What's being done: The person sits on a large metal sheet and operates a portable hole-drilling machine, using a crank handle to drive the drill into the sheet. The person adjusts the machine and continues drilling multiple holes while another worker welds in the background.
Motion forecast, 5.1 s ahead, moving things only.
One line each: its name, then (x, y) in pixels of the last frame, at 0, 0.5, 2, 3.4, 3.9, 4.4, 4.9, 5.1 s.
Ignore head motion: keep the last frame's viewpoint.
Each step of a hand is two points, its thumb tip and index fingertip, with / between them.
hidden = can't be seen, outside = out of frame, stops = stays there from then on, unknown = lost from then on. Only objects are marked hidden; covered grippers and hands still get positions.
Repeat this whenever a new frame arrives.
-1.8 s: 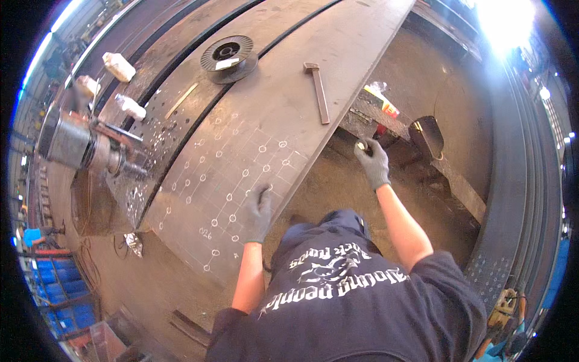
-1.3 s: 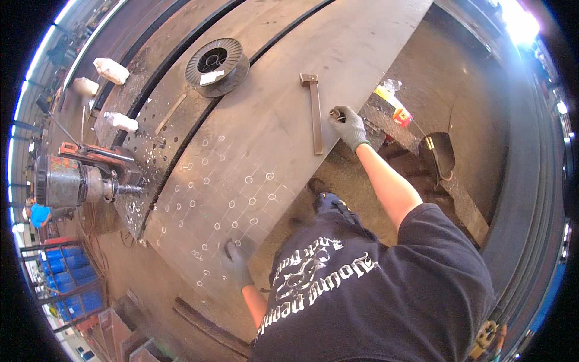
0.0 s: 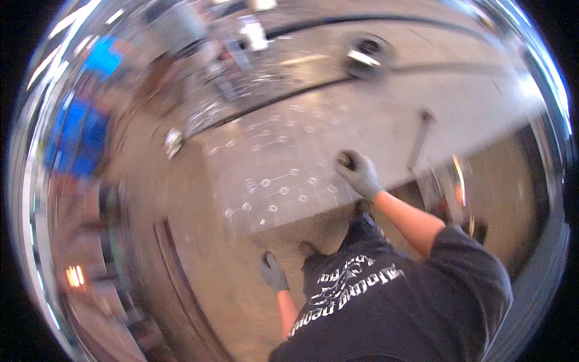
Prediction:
short metal coil spring: (345, 159) (389, 244) (518, 94) hidden outside outside outside outside
left hand: (270, 255)/(267, 252) (307, 282)/(305, 279) (470, 137)/(459, 125) (496, 166)/(489, 180) outside outside outside outside
right hand: (337, 166)/(342, 157) (383, 246)/(393, 237) (517, 97)/(515, 89) unknown

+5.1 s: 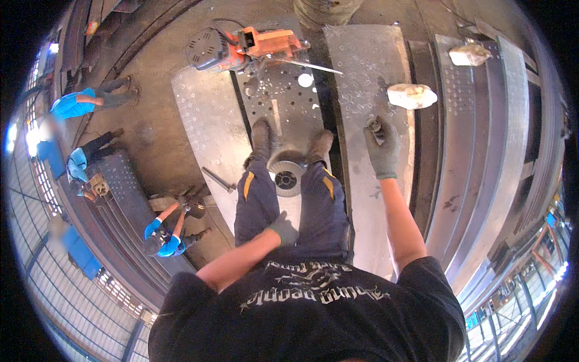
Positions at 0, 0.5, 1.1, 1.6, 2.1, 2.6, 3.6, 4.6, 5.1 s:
short metal coil spring: (375, 126) (358, 64) (353, 44) (346, 70) (328, 87) (380, 85) (310, 61) (253, 75) (278, 71)
small white plastic bottle: (306, 80) (306, 80) (260, 103) (212, 128) stops
three-spoke crank handle of the orange magnetic drill: (268, 59) (268, 59) (268, 59) (268, 59) (268, 59) (299, 59) (263, 33) (279, 29) (258, 32)
left hand: (292, 237)/(290, 236) (310, 105)/(309, 89) (255, 101)/(257, 94) (205, 121)/(203, 115) (209, 109)/(198, 103) (330, 63)/(328, 45) (302, 96)/(305, 86) (280, 77)/(278, 76) (189, 77)/(195, 67)
right hand: (367, 129)/(378, 118) (351, 66)/(358, 60) (345, 49)/(354, 39) (341, 75)/(347, 62) (323, 94)/(330, 79) (376, 90)/(384, 77) (312, 69)/(307, 54) (251, 83)/(245, 69) (278, 77)/(273, 64)

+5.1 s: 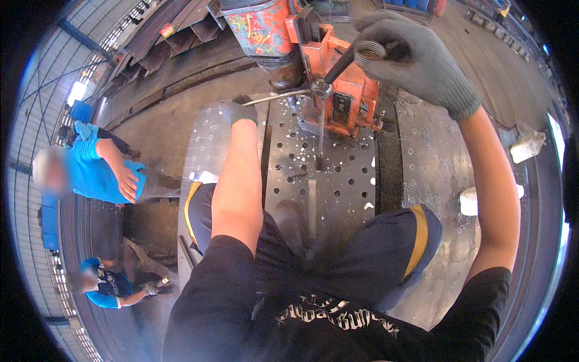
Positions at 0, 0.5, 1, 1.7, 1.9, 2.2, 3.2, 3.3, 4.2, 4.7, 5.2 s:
short metal coil spring: (369, 52) (442, 125) (455, 103) (475, 62) (415, 35) (392, 79) (415, 80) (401, 81) (405, 78) outside outside
three-spoke crank handle of the orange magnetic drill: (320, 89) (341, 84) (330, 86) (344, 86) (337, 88) (343, 91) (351, 81) (339, 86) (352, 97) (345, 98) (335, 94)
left hand: (219, 101)/(232, 93) (221, 59)/(226, 60) (390, 63)/(380, 58) (380, 171)/(377, 170) (356, 163)/(357, 160) (352, 170)/(352, 165) (250, 64)/(259, 69) (237, 69)/(248, 68) (224, 76)/(240, 72) (232, 78)/(246, 75) (234, 79)/(244, 79)
right hand: (367, 63)/(362, 36) (433, 134)/(432, 120) (468, 123)/(466, 108) (471, 68)/(466, 48) (411, 47)/(410, 32) (383, 89)/(388, 73) (408, 82)/(411, 74) (399, 82)/(403, 74) (385, 79)/(389, 67) outside outside

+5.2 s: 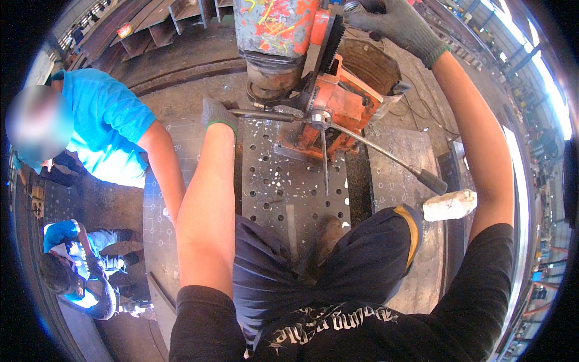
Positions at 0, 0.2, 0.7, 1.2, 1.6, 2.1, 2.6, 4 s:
short metal coil spring: (353, 8) (366, 19) (358, 16) (359, 17) hidden hidden hidden (393, 52)
three-spoke crank handle of the orange magnetic drill: (319, 119) (337, 125) (333, 123) (333, 123) (334, 123) (334, 122) (328, 121) (327, 124)
right hand: (357, 25)/(361, 18) (362, 29)/(367, 22) (357, 29)/(361, 20) (356, 27)/(359, 16) (355, 27)/(361, 18) (357, 26)/(362, 17) (363, 21)/(365, 12) (388, 58)/(391, 48)

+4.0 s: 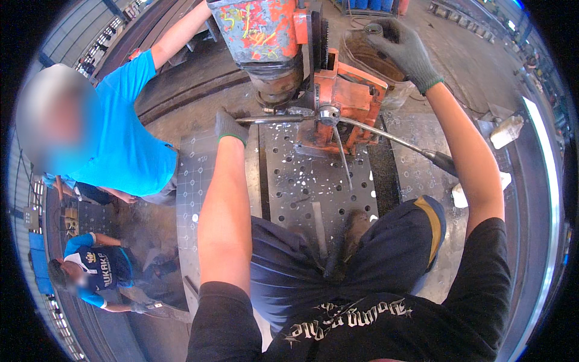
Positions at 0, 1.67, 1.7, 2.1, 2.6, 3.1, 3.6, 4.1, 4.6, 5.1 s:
short metal coil spring: (374, 30) (327, 4) (328, 4) (330, 3) (331, 4) (328, 1) (330, 2) (351, 0) (371, 9) (382, 21)
three-spoke crank handle of the orange magnetic drill: (328, 116) (330, 137) (331, 136) (332, 134) (333, 134) (333, 134) (335, 135) (337, 132) stops
left hand: (218, 107)/(232, 108) (219, 126)/(228, 134) (220, 126)/(228, 134) (221, 128)/(230, 135) (221, 128)/(230, 135) (222, 127)/(229, 135) (224, 129)/(232, 135) (229, 131)/(235, 135) (231, 128)/(240, 132) (231, 128)/(243, 132)
right hand: (369, 36)/(371, 25) (331, 10)/outside (332, 10)/outside (334, 9)/outside (336, 10)/outside (331, 8)/outside (335, 8)/outside (352, 9)/outside (372, 16)/(367, 2) (379, 29)/(378, 12)

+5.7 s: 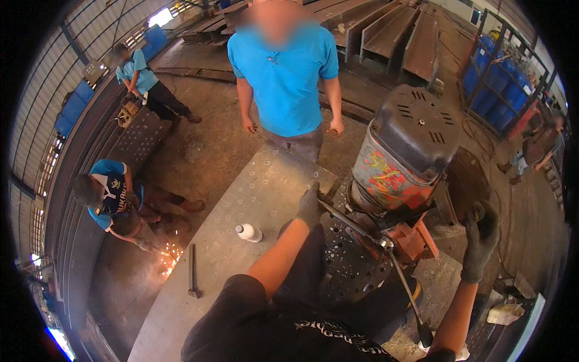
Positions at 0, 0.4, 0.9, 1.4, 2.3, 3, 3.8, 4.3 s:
short metal coil spring: (477, 212) (468, 216) (466, 219) (495, 219) hidden hidden (533, 186) (533, 161)
three-spoke crank handle of the orange magnetic drill: (386, 243) (385, 244) (385, 243) (378, 246) (377, 248) (372, 243) (380, 244) (380, 242)
left hand: (315, 182)/(319, 190) (319, 191)/(312, 189) (407, 310)/(414, 299) (412, 324)/(419, 307) (421, 337)/(413, 311) (414, 329)/(400, 308) (409, 323)/(389, 307) (411, 329)/(396, 309)
right hand: (470, 220)/(482, 202) (458, 222)/(471, 206) (459, 226)/(472, 210) (485, 226)/(503, 209) unknown

